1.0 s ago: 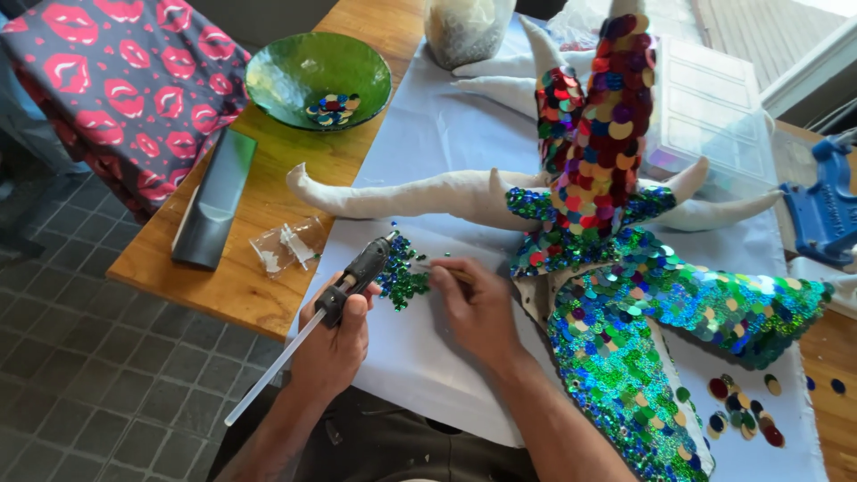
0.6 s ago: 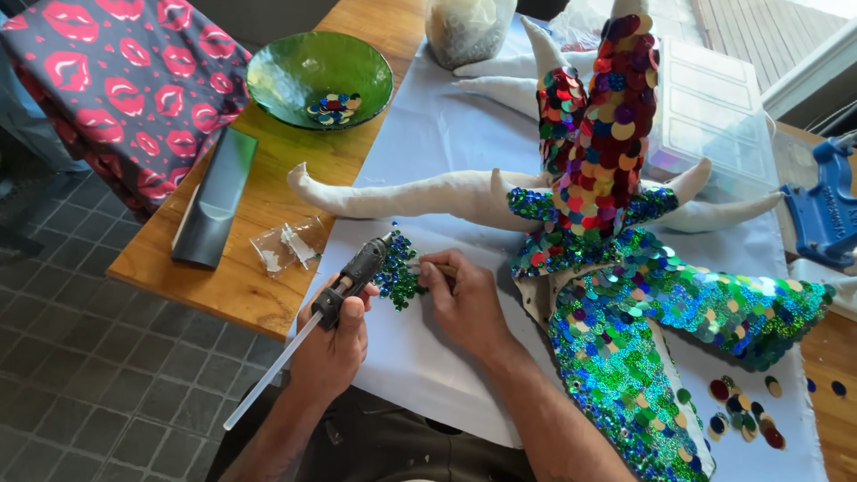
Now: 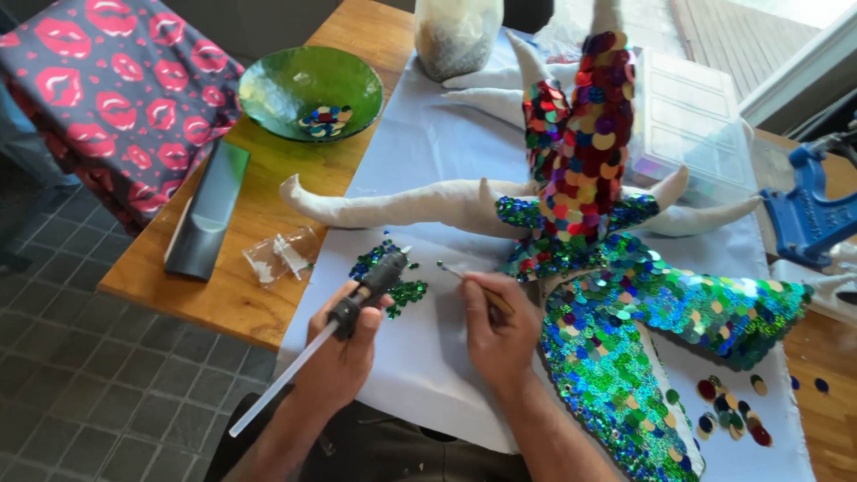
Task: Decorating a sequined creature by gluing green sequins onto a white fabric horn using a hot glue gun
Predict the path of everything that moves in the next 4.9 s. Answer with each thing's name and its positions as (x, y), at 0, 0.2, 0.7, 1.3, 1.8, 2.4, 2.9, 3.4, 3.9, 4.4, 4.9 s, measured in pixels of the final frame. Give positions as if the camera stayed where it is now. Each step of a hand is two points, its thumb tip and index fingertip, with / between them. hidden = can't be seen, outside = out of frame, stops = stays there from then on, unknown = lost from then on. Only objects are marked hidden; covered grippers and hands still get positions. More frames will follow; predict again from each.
black hot glue gun: (371, 289) (433, 279) (466, 249) (467, 248) (462, 249) (443, 254) (398, 279) (334, 290) (333, 289) (421, 257) (459, 238)
thin wooden-handled sequin pick: (485, 291) (532, 289) (542, 268) (538, 263) (533, 263) (531, 267) (499, 286) (446, 264) (438, 265) (523, 281) (538, 269)
small green sequin: (441, 264) (500, 246) (519, 221) (513, 218) (508, 217) (508, 220) hidden hidden hidden hidden hidden
small green sequin: hidden hidden hidden hidden hidden hidden (444, 253) (444, 253) (404, 257) (498, 232) (549, 195)
left hand: (376, 310)/(392, 307) (434, 295)/(444, 298) (467, 263)/(474, 279) (465, 260)/(465, 282) (460, 258)/(465, 281) (442, 271)/(457, 289) (401, 296)/(420, 298) (337, 311)/(360, 306) (337, 309)/(360, 305) (422, 267)/(435, 274) (459, 248)/(463, 266)
right hand: (470, 284)/(468, 277) (515, 277)/(518, 266) (530, 258)/(536, 247) (528, 257)/(532, 245) (521, 253)/(525, 241) (519, 257)/(524, 245) (483, 278)/(488, 270) (441, 260)/(432, 264) (430, 263)/(424, 263) (524, 273)/(509, 263) (535, 263)/(530, 246)

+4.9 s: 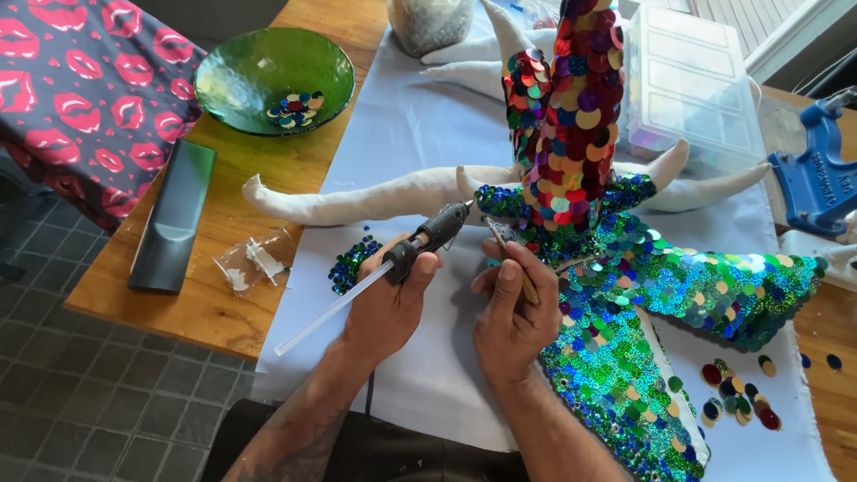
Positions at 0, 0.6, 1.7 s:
thin wooden-handled sequin pick: (517, 269) (506, 255) (503, 257)
small green sequin: (485, 218) (485, 195) (458, 199)
left hand: (426, 252)/(436, 269) (427, 248)/(431, 269) (411, 259)/(428, 274)

